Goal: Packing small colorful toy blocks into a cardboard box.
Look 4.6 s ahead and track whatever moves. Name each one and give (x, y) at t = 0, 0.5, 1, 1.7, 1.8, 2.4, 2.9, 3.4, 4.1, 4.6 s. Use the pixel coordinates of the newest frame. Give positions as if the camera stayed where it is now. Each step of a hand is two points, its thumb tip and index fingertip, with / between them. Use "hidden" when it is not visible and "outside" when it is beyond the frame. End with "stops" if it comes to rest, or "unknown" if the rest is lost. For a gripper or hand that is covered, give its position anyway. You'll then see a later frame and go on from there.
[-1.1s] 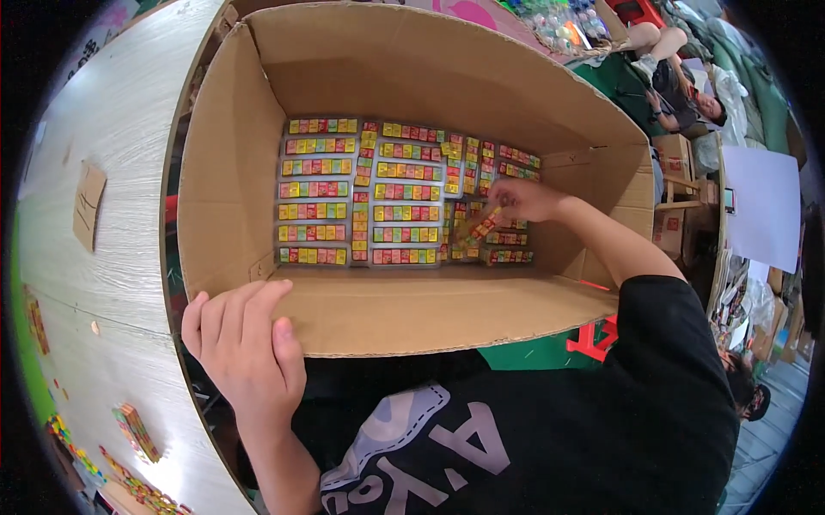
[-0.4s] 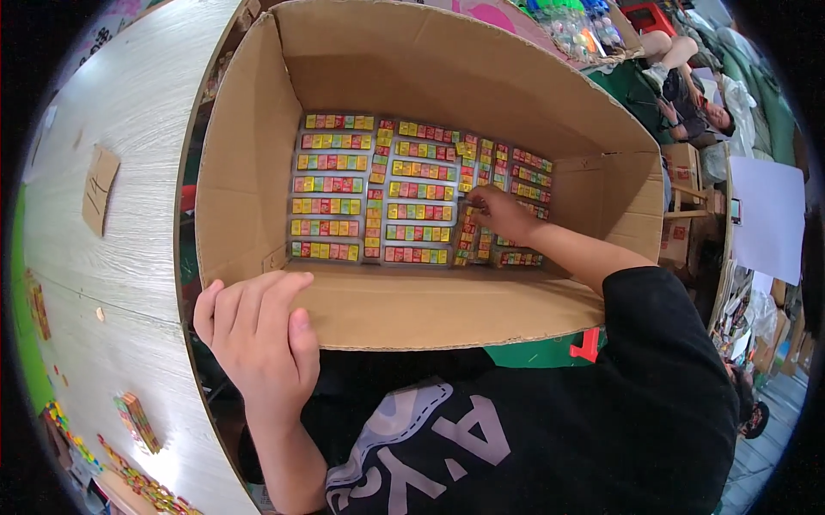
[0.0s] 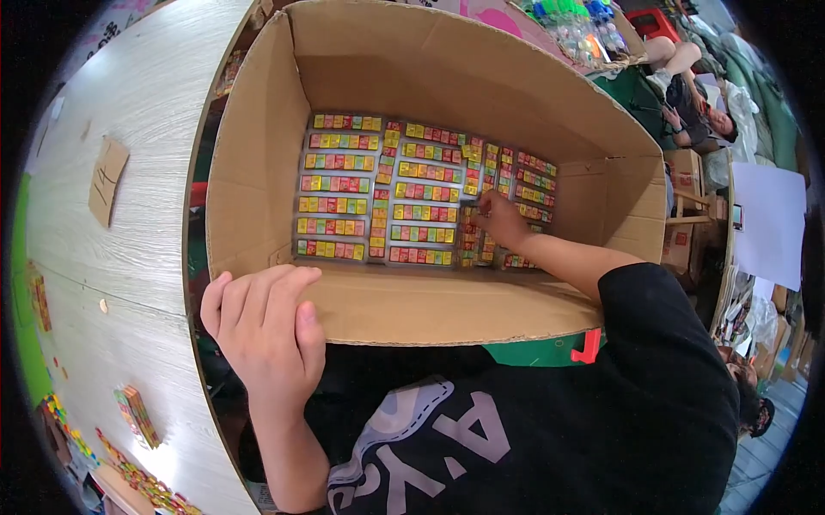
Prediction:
right hand: (473, 219)/(484, 205) (463, 219)/(477, 213) (465, 224)/(469, 226) (457, 231)/(461, 234) (457, 230)/(462, 231) (455, 228)/(464, 232) (462, 226)/(466, 233) (477, 162)/(480, 154) (470, 167)/(469, 155) (477, 154)/(467, 146)

